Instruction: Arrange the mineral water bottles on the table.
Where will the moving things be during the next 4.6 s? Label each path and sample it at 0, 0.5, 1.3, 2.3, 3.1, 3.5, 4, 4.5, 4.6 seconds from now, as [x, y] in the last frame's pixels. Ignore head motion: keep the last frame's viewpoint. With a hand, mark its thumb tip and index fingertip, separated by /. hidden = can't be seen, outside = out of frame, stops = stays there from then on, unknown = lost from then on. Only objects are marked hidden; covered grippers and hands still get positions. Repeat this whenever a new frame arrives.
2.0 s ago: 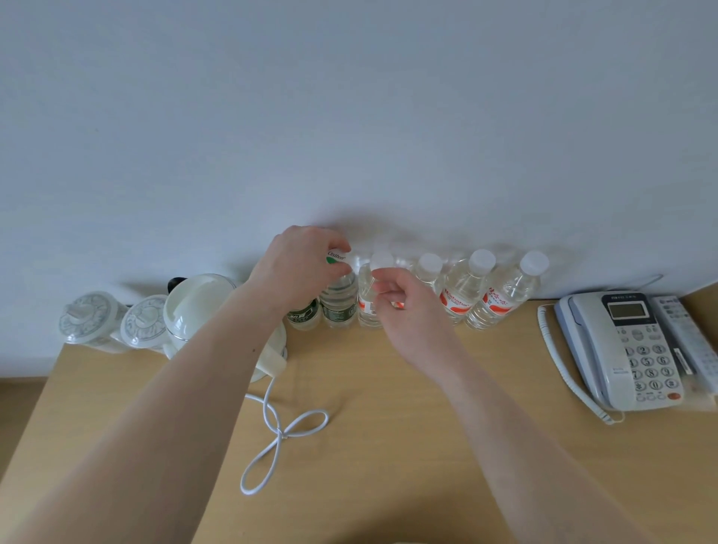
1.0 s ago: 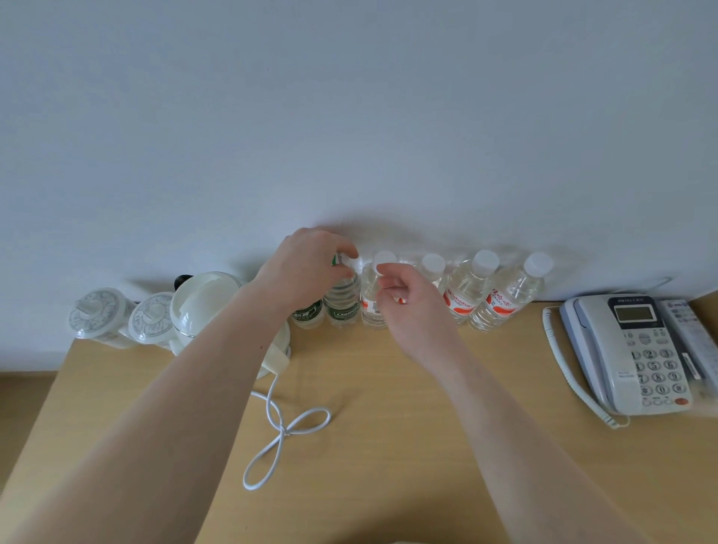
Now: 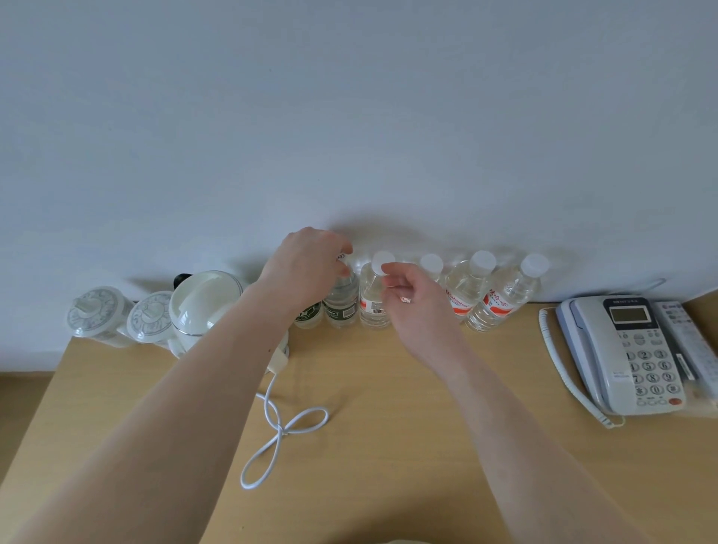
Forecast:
green-label water bottle: [306, 311] [306, 311] [306, 311] [301, 293] [300, 280] stops
left hand: [340, 259]/[346, 243] [325, 260]/[350, 245] [329, 257]/[348, 246] [286, 260]/[304, 252] [337, 258]/[347, 237] [331, 262]/[345, 243] [369, 282]/[372, 244] [390, 261]/[392, 243] [388, 260]/[394, 243]
right hand: [389, 290]/[382, 265] [383, 286]/[377, 261] [389, 291]/[382, 265] [385, 290]/[380, 266] [389, 290]/[380, 264] [394, 288]/[383, 262] [412, 298]/[398, 271] [431, 301]/[417, 273] [432, 302]/[417, 274]

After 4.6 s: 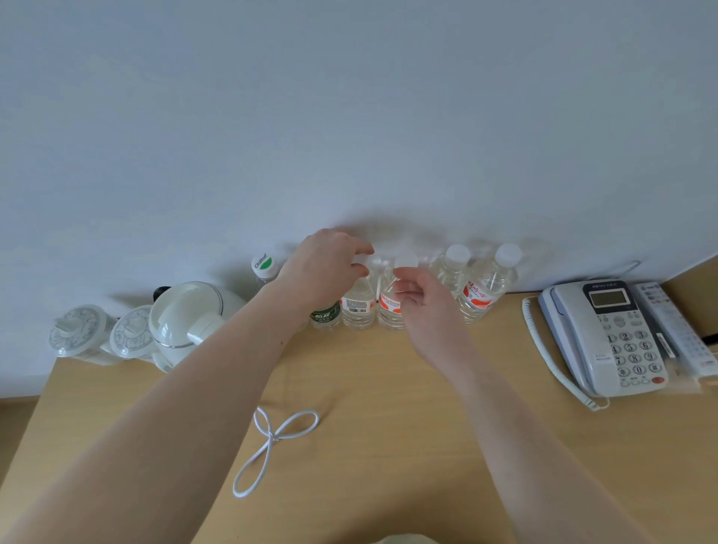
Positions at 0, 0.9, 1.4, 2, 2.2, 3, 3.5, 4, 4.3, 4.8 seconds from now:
red-label water bottle: [359, 296] [361, 295] [360, 293] [360, 293] [360, 292] [368, 307] stops
red-label water bottle: [394, 296] [394, 296] [394, 296] [394, 296] [394, 296] [394, 296] [413, 295] [411, 294] [409, 295] [404, 295]
left hand: [365, 260]/[370, 243] [374, 268]/[364, 246] [362, 263]/[367, 245] [355, 262]/[367, 239] [354, 262]/[366, 239] [385, 256]/[398, 236] [402, 262]/[403, 255] [389, 256]/[414, 249] [406, 262]/[413, 241] [400, 259]/[411, 244]
right hand: [410, 298]/[393, 271] [409, 293]/[394, 268] [410, 292]/[396, 267] [413, 295]/[398, 272] [421, 295]/[410, 278] [436, 295]/[425, 276] [458, 296]/[441, 271] stops

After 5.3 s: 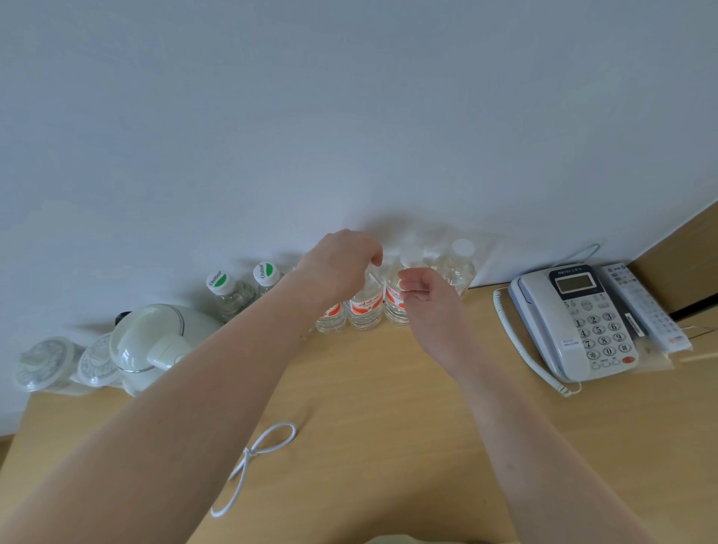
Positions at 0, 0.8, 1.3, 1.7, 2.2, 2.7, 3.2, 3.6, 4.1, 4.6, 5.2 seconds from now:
red-label water bottle: [453, 270] [453, 270] [453, 270] [453, 270] [453, 270] [453, 270] [453, 270] [453, 270] [453, 270] [453, 270] [450, 286]
left hand: [340, 259]/[374, 252] [348, 258]/[371, 248] [420, 255]/[414, 229] [413, 259]/[409, 251] [383, 254]/[415, 248] [417, 255]/[404, 247] [400, 257]/[416, 253] [391, 251]/[418, 248] [390, 248]/[419, 247] [449, 249]/[454, 222] [446, 250]/[452, 240]
right hand: [415, 296]/[399, 272] [420, 297]/[404, 271] [440, 293]/[427, 272] [447, 294]/[433, 273] [442, 296]/[426, 271] [449, 293]/[435, 270] [449, 294]/[435, 273] [464, 299]/[450, 275] [468, 301]/[456, 280] [471, 303]/[458, 281] [479, 305]/[461, 282]

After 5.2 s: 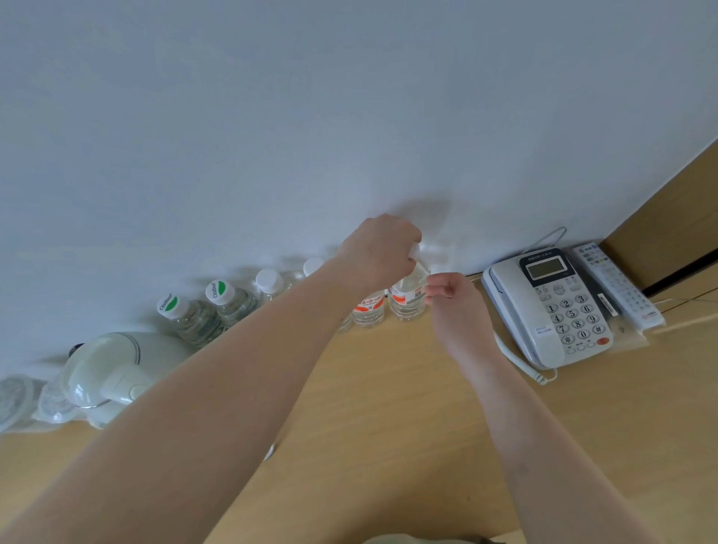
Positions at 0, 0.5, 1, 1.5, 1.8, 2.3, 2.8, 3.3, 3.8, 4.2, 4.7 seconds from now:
red-label water bottle: [409, 287] [405, 286] [406, 289] [405, 287] [405, 288] [404, 289] [406, 289] [405, 291] [406, 288] [402, 280] [400, 276]
left hand: [405, 250]/[411, 238] [393, 242]/[420, 231] [414, 253]/[414, 240] [389, 247]/[416, 244] [408, 256]/[416, 235] [396, 249]/[419, 240] [403, 254]/[419, 238] [404, 254]/[413, 238] [392, 243]/[419, 239] [375, 261]/[377, 240] [357, 271]/[359, 254]
right hand: [443, 303]/[424, 281] [435, 299]/[421, 276] [442, 297]/[430, 274] [446, 295]/[433, 271] [442, 297]/[430, 273] [440, 299]/[427, 275] [442, 300]/[430, 275] [444, 299]/[431, 277] [437, 296]/[431, 267] [393, 286]/[415, 260] [386, 290]/[412, 253]

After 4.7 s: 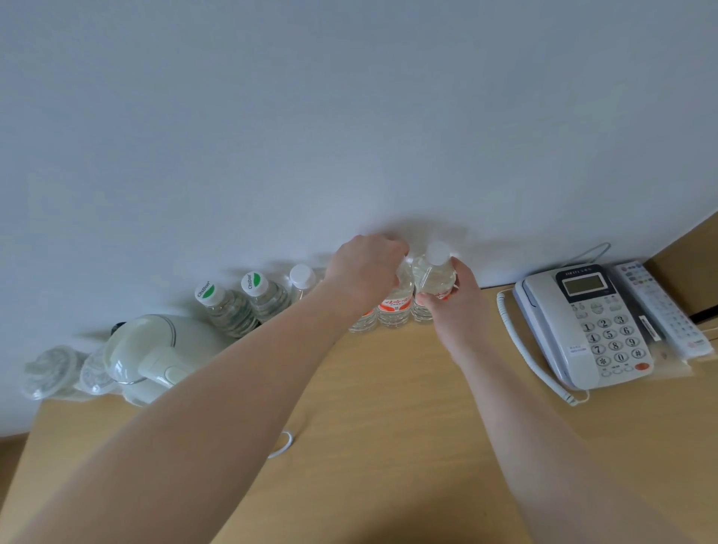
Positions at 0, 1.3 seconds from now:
red-label water bottle: [432, 282] [415, 277]
left hand: [388, 273]/[392, 256] [296, 274]/[305, 260]
right hand: [416, 294]/[445, 259] [398, 278]/[412, 235]

